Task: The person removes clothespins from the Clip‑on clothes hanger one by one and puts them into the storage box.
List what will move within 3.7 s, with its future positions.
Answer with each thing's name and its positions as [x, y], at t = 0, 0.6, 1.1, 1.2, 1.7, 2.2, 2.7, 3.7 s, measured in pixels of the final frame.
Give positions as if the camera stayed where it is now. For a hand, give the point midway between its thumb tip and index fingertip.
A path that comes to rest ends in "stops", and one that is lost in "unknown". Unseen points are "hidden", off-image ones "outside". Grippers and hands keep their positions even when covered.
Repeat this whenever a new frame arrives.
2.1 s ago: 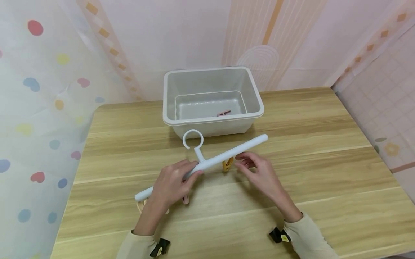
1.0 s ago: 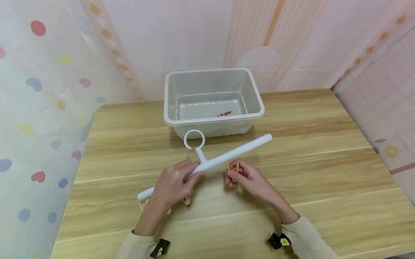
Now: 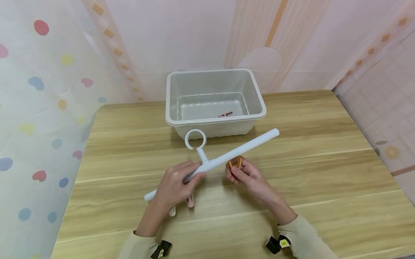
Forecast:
right hand: [220, 168] [221, 164] [224, 162] [224, 162] [222, 164] [216, 164] [219, 161] [223, 159]

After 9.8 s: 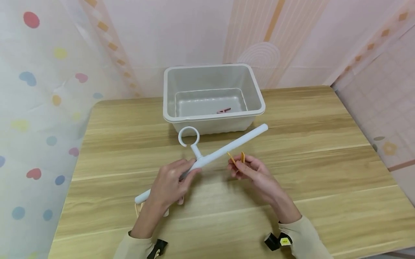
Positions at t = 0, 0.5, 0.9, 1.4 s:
orange clothespin: [237, 159] [237, 147] [239, 129] [236, 119]
right hand: [223, 162] [225, 149] [229, 133] [227, 122]

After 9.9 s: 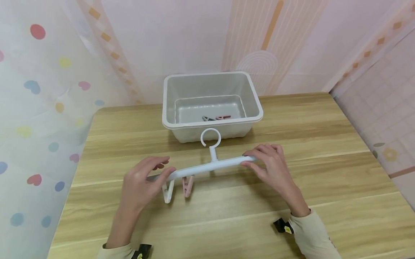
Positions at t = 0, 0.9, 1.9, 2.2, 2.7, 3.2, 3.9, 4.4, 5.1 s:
white clip-on clothes hanger: [211, 166] [215, 160] [219, 155] [219, 153] [218, 154] [219, 155] [220, 154] [219, 155] [218, 157]
pale peach clothespin: [143, 190] [152, 185] [155, 174] [156, 169] stops
left hand: [162, 165] [149, 162] [149, 166] [152, 171] [147, 172] [144, 170] [149, 168] stops
right hand: [233, 161] [240, 157] [244, 155] [245, 154] [242, 154] [242, 155] [243, 156] [243, 158] [242, 159]

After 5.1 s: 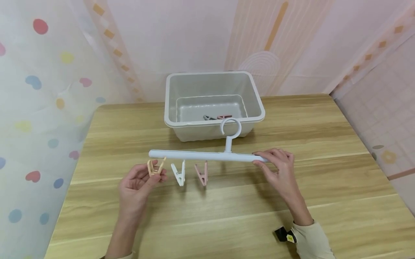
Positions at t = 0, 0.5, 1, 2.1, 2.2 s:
pale peach clothespin: [155, 168] [155, 153] [160, 135] [180, 108] [182, 107]
left hand: [151, 169] [147, 153] [153, 133] [173, 107] [174, 105]

